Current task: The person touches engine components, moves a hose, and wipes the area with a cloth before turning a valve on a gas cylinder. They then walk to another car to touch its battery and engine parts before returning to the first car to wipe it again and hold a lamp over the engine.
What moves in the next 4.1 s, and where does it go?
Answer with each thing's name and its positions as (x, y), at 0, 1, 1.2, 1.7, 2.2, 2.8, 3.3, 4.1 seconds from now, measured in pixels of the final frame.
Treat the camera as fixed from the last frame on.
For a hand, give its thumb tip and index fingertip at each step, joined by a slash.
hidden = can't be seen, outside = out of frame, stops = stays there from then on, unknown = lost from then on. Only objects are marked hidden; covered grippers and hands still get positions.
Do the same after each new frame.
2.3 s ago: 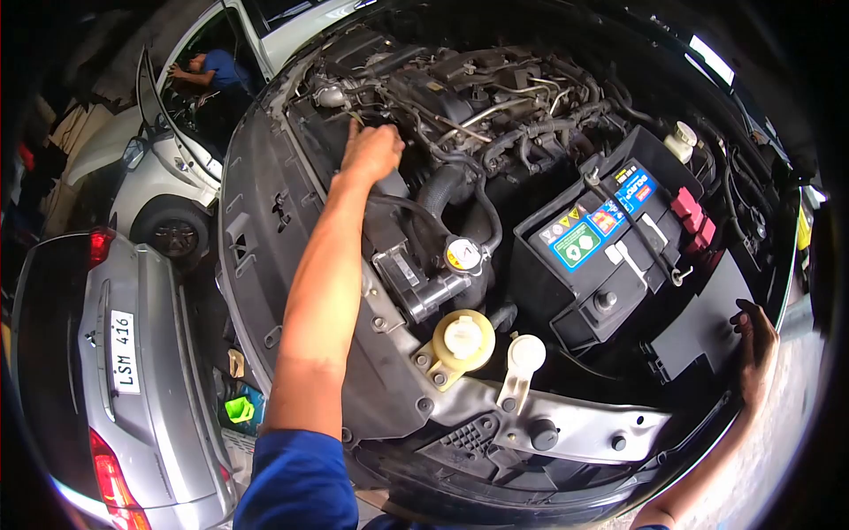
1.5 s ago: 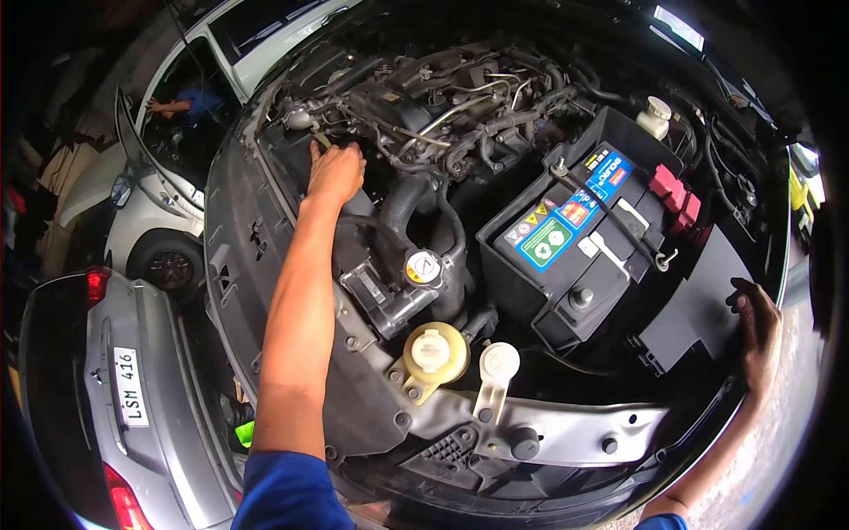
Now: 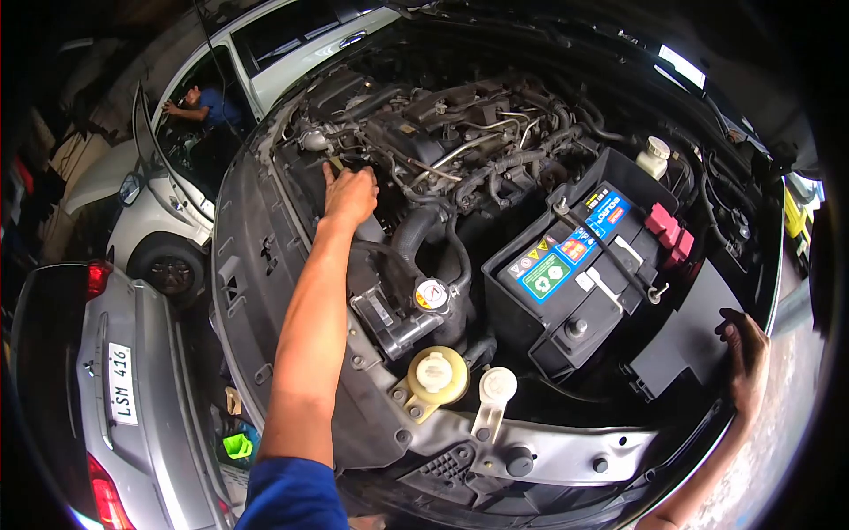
radiator fan with yellowish blades: (337, 166) (344, 168) (345, 168) (368, 192) (351, 167) (349, 167) (346, 167) (350, 175)
left hand: (375, 191)/(372, 185) (382, 213)/(380, 207) (382, 207)/(376, 198) (367, 174)/(359, 172) (392, 217)/(385, 210) (377, 180)/(369, 182) (388, 214)/(380, 207) (255, 281)/(250, 275)
right hand: (731, 323)/(728, 313) (733, 324)/(730, 316) (732, 325)/(728, 317) (732, 324)/(730, 316) (733, 326)/(730, 317) (733, 325)/(731, 318) (734, 324)/(730, 316) (738, 334)/(737, 331)

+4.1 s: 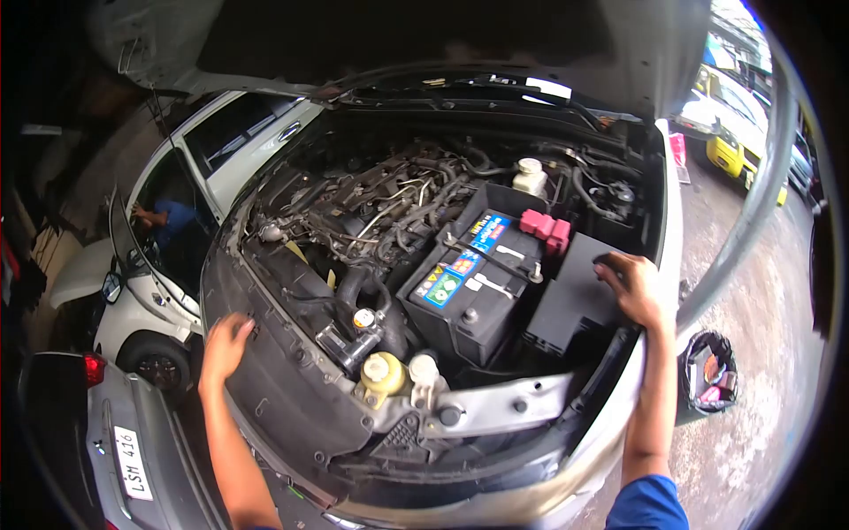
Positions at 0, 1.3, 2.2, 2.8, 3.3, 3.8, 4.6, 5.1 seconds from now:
left hand: (249, 326)/(245, 325) outside outside unknown
right hand: (600, 270)/(606, 270) (534, 383)/(563, 362) (521, 365)/(520, 339) outside outside unknown

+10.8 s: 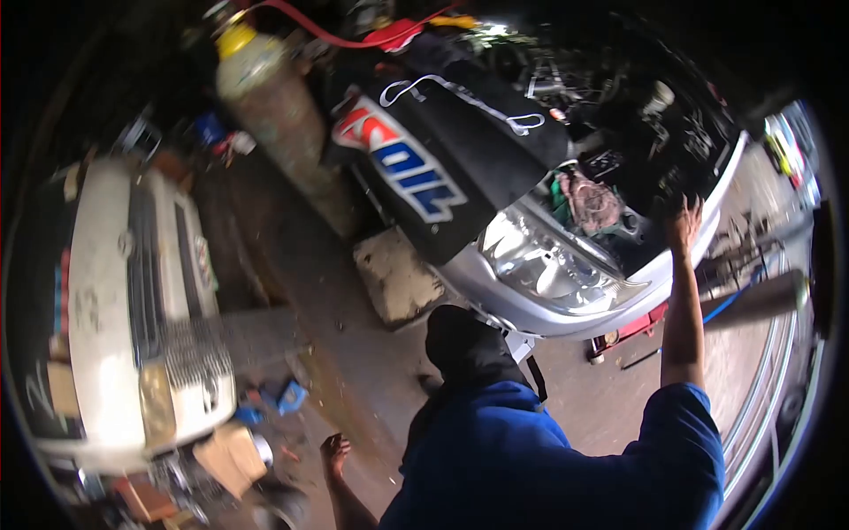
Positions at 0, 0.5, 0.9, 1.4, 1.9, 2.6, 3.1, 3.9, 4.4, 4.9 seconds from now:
round red cloth: (394, 33) (394, 33) (394, 33) (394, 33) (394, 33) (394, 33) (394, 33) (405, 24) outside (473, 29)
left hand: (341, 433)/(344, 432) (336, 337)/(341, 339) (330, 163)/(327, 173) (405, 57)/(409, 68) (462, 16)/(467, 22) (435, 53)/(438, 44) (434, 47)/(434, 38) (422, 30)/(398, 25) (411, 3)/(406, 2) (435, 75)/(434, 41)
right hand: (667, 202)/(686, 192) (671, 194)/(689, 190) (656, 200)/(672, 192) (567, 150)/(577, 139) (626, 163)/(645, 165) (692, 178)/(703, 162) (694, 188)/(704, 174) (694, 188)/(705, 178) unknown

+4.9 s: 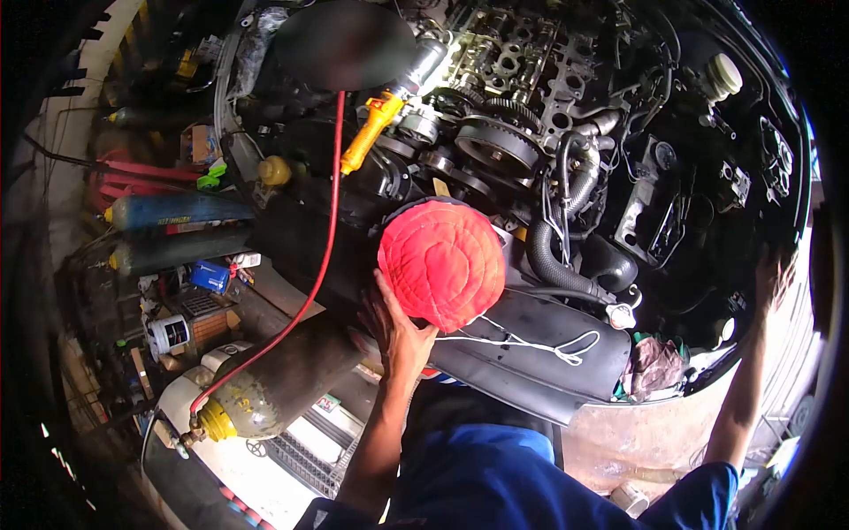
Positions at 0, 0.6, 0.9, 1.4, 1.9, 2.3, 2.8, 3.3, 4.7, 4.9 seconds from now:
round red cloth: (442, 264) (420, 281) (420, 281) (444, 269) (453, 252) (453, 253) (427, 242) stops
dark round cloth: hidden (340, 301) (259, 263) (302, 226) (302, 226) (302, 226) hidden hidden hidden hidden
work lamp with yellow handle and metal shade: (394, 99) (394, 99) (394, 99) (394, 99) (394, 99) (394, 99) (394, 99) (398, 93) (450, 79) (455, 78)
left hand: (432, 320)/(387, 269) (315, 339)/(320, 297) (246, 311)/(226, 284) (430, 242)/(421, 222) (458, 237)/(461, 194) (451, 246)/(457, 201) (424, 222)/(414, 188) (408, 107)/(379, 78) (438, 80)/(421, 74) (443, 73)/(424, 74)

